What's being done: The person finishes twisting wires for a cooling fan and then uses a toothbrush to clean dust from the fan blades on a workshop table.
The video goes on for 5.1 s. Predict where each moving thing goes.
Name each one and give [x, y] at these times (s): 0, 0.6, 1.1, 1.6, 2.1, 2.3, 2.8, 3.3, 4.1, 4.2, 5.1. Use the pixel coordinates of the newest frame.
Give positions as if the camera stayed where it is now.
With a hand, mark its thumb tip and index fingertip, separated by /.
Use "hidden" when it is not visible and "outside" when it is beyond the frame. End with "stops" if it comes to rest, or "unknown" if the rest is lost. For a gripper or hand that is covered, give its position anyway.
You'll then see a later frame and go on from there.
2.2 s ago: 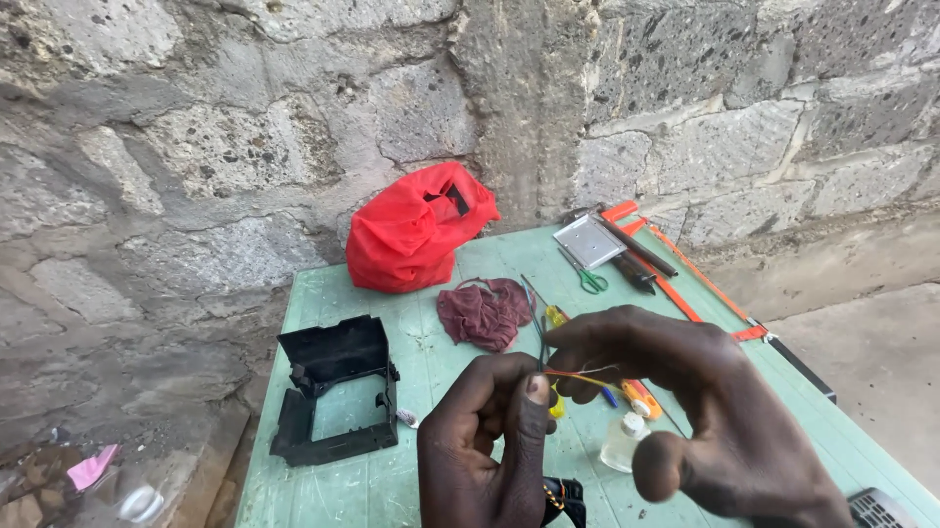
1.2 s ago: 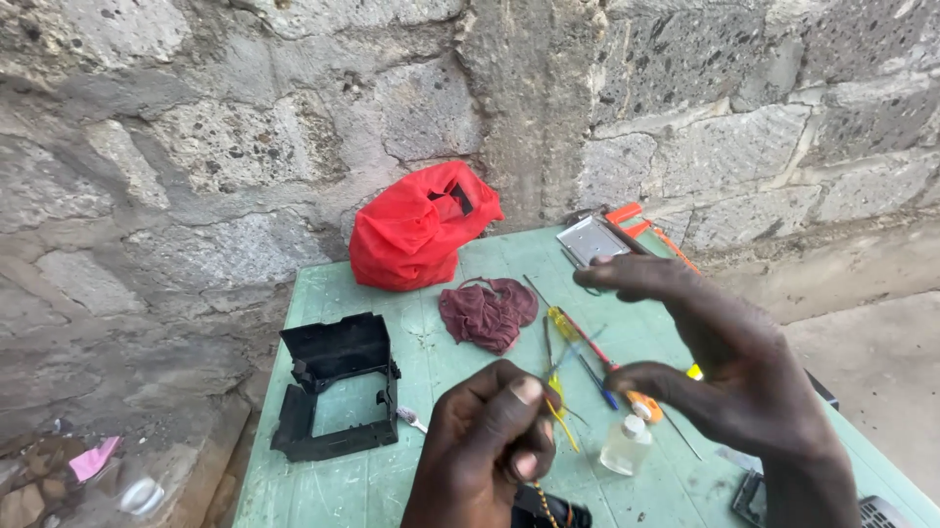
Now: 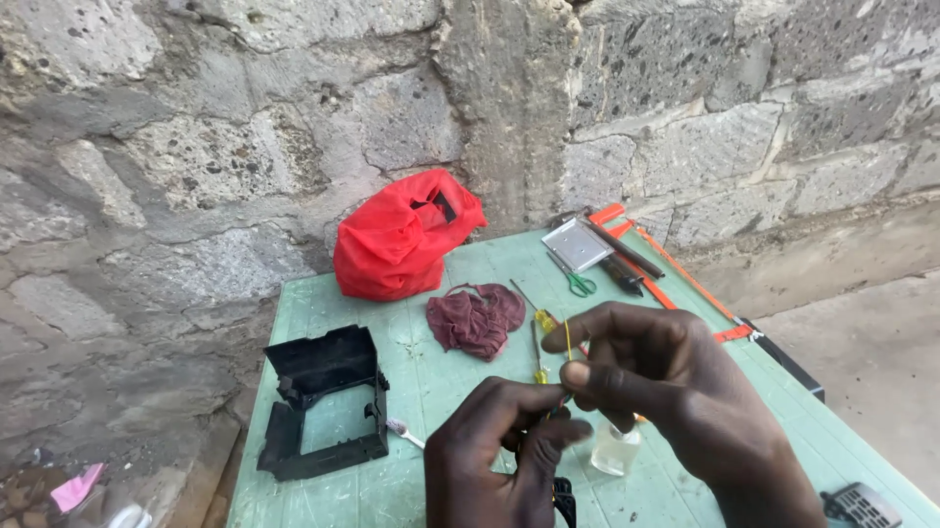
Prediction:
twisted multicolored fan wires: [568, 393] [534, 390] [531, 393] [549, 404] [562, 400] [560, 418] [560, 424] [568, 407] [523, 422] [527, 413] [537, 390]
left hand: [575, 410]/[573, 406] [523, 390]/[529, 398] [521, 393]/[539, 422] [554, 412]/[558, 447] [552, 405]/[564, 415] [555, 422]/[572, 414] [554, 422]/[538, 451] [566, 413]/[565, 402] [537, 434]/[547, 435] [560, 425]/[556, 431] [528, 400]/[541, 406]
right hand: [562, 371]/[554, 359] [557, 388]/[550, 371] [552, 397]/[549, 395] [559, 392]/[556, 402] [565, 380]/[558, 389] [566, 393]/[564, 408] [562, 438]/[577, 420] [557, 391]/[600, 407] [535, 429]/[525, 430] [535, 408]/[524, 406] [631, 328]/[624, 228]

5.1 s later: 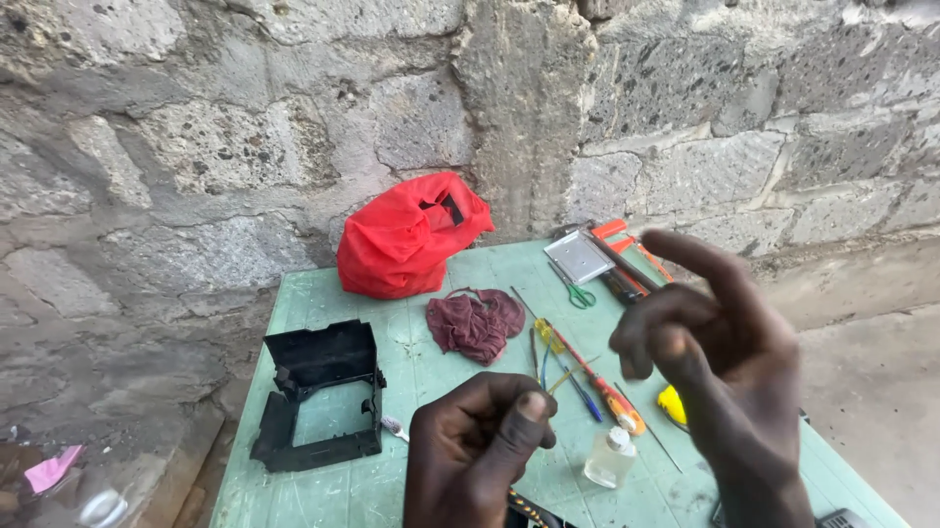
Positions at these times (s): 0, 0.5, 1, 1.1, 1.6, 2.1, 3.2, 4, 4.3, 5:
twisted multicolored fan wires: [549, 393] [572, 428] [557, 405] [554, 405] [550, 420] [563, 426] [605, 439] [571, 437] [569, 421] [533, 437]
left hand: [541, 402]/[551, 409] [567, 432]/[566, 450] [521, 391]/[548, 431] [557, 417]/[543, 436] [561, 434]/[538, 429] [580, 439]/[562, 448] [613, 466]/[598, 464] [588, 457]/[555, 459] [539, 443]/[549, 468] [537, 408]/[533, 402]
right hand: [658, 334]/[648, 237] [569, 421]/[575, 418] [556, 381]/[566, 406] [573, 368]/[546, 390] [563, 416]/[542, 393] [579, 375]/[574, 387] [624, 405]/[625, 408] [579, 393]/[582, 412] [572, 373]/[586, 400] [591, 353]/[538, 296]

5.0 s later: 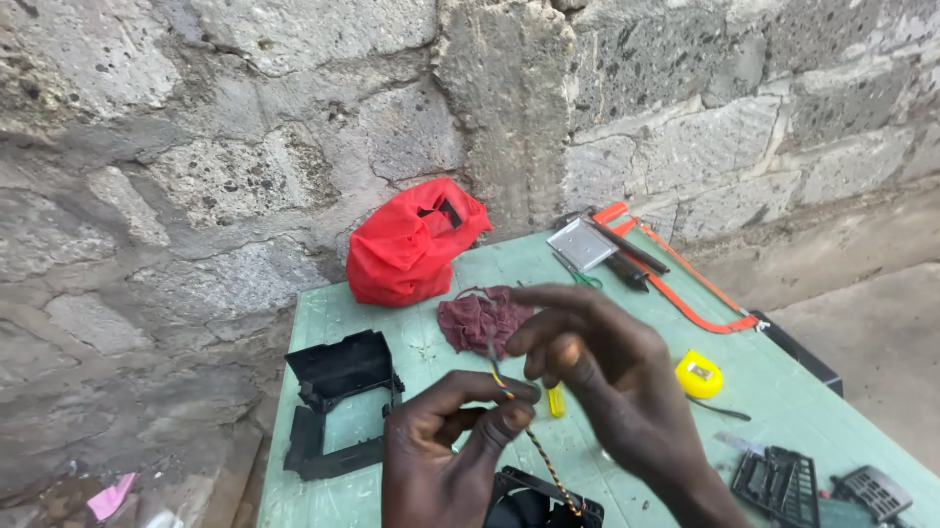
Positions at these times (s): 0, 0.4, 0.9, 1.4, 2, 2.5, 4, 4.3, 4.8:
twisted multicolored fan wires: [526, 428] [514, 409] [529, 411] [537, 405] [543, 404] [545, 403] [562, 406] stops
left hand: [526, 402]/[525, 396] [514, 395]/[518, 397] [521, 386]/[535, 395] [536, 381]/[547, 384] [540, 387]/[518, 378] [532, 386]/[528, 373] [554, 392]/[546, 384] [546, 391]/[550, 390] [548, 395]/[556, 392]
right hand: [557, 348]/[515, 297] [504, 444]/[533, 417] [548, 422]/[534, 450] [551, 419]/[532, 439] [538, 422]/[554, 412] [564, 406]/[552, 415] [564, 411]/[578, 411] [565, 410]/[557, 398] [561, 402]/[548, 427]

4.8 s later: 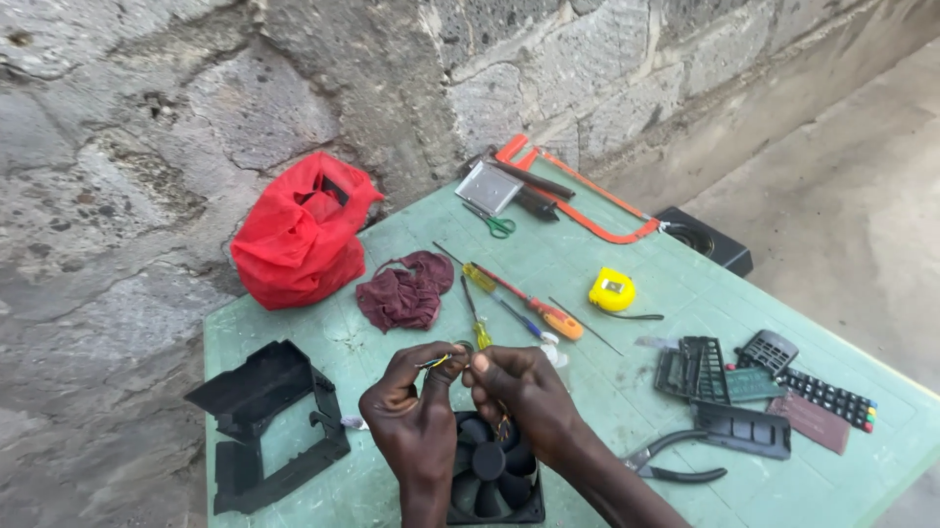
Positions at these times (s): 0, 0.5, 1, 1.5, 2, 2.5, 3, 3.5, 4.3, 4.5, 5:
twisted multicolored fan wires: [467, 367] [449, 369] [438, 379] [445, 372] [454, 387] [421, 390] [438, 394] [440, 420] [399, 391] [399, 403] [406, 415]
left hand: [454, 355]/[459, 350] [440, 346]/[441, 344] [436, 347]/[423, 350] [426, 351]/[433, 353] [439, 356]/[443, 365] [371, 355]/[373, 355] [389, 356]/[407, 359] [373, 363]/[404, 368] [324, 356]/[338, 356] [312, 356]/[329, 358] [324, 355]/[322, 368]
right hand: [473, 357]/[467, 384] [455, 377]/[447, 396] [440, 393]/[443, 370] [460, 380]/[455, 366] [466, 373]/[453, 393] [438, 445]/[446, 395] [456, 402]/[445, 403] [456, 421]/[451, 438] [442, 427]/[445, 410] [439, 433]/[433, 432] [444, 420]/[446, 449]

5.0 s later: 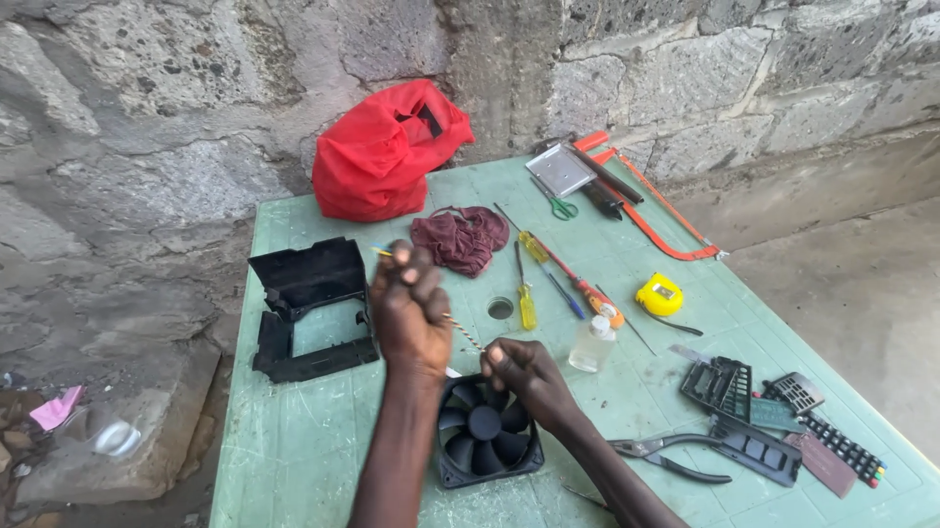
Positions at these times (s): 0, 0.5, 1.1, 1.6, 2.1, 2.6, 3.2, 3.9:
twisted multicolored fan wires: [460, 329] [441, 311] [427, 309] [445, 306] [457, 303] [493, 319] [491, 309] [464, 350]
left hand: [406, 249]/[403, 260] [370, 239]/[384, 232] [368, 243]/[373, 238] [397, 232]/[415, 235] [454, 241]/[465, 251] [498, 387]/[496, 361] [520, 382]/[508, 382] [517, 383]/[512, 381]
right hand: [490, 346]/[480, 373] [507, 330]/[474, 325] [476, 365]/[478, 358] [506, 322]/[488, 322] [455, 285]/[447, 286] [484, 286]/[471, 278] [472, 254]/[483, 247] [409, 350]/[442, 329]

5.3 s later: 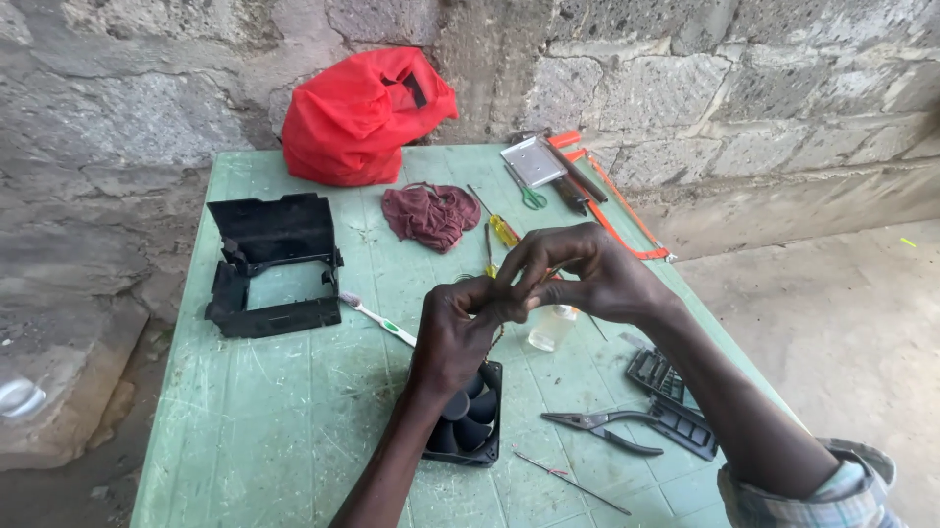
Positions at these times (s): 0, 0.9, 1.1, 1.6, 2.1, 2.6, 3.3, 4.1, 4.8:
black cooling fan: [464, 412] [464, 412] [464, 412] [464, 412] [466, 422] [460, 413] [460, 413] [426, 437] [366, 447]
twisted multicolored fan wires: [501, 321] [472, 340] [488, 326] [497, 379] [539, 388] [579, 477] [587, 420] [525, 465] [468, 506]
left hand: [521, 302]/[524, 313] [483, 370]/[494, 311] [484, 376]/[485, 373] [497, 372]/[478, 379] [458, 388]/[504, 355] [451, 376]/[494, 333] [413, 420]/[395, 377] [348, 425]/[361, 381] [282, 452]/[261, 414]
right hand: [517, 304]/[512, 299] [453, 329]/[472, 332] [467, 249]/[481, 256] [456, 392]/[474, 409] [604, 425]/[580, 406] [709, 512]/[672, 505] [599, 419]/[581, 417] [487, 418]/[490, 441] [475, 402]/[478, 404]

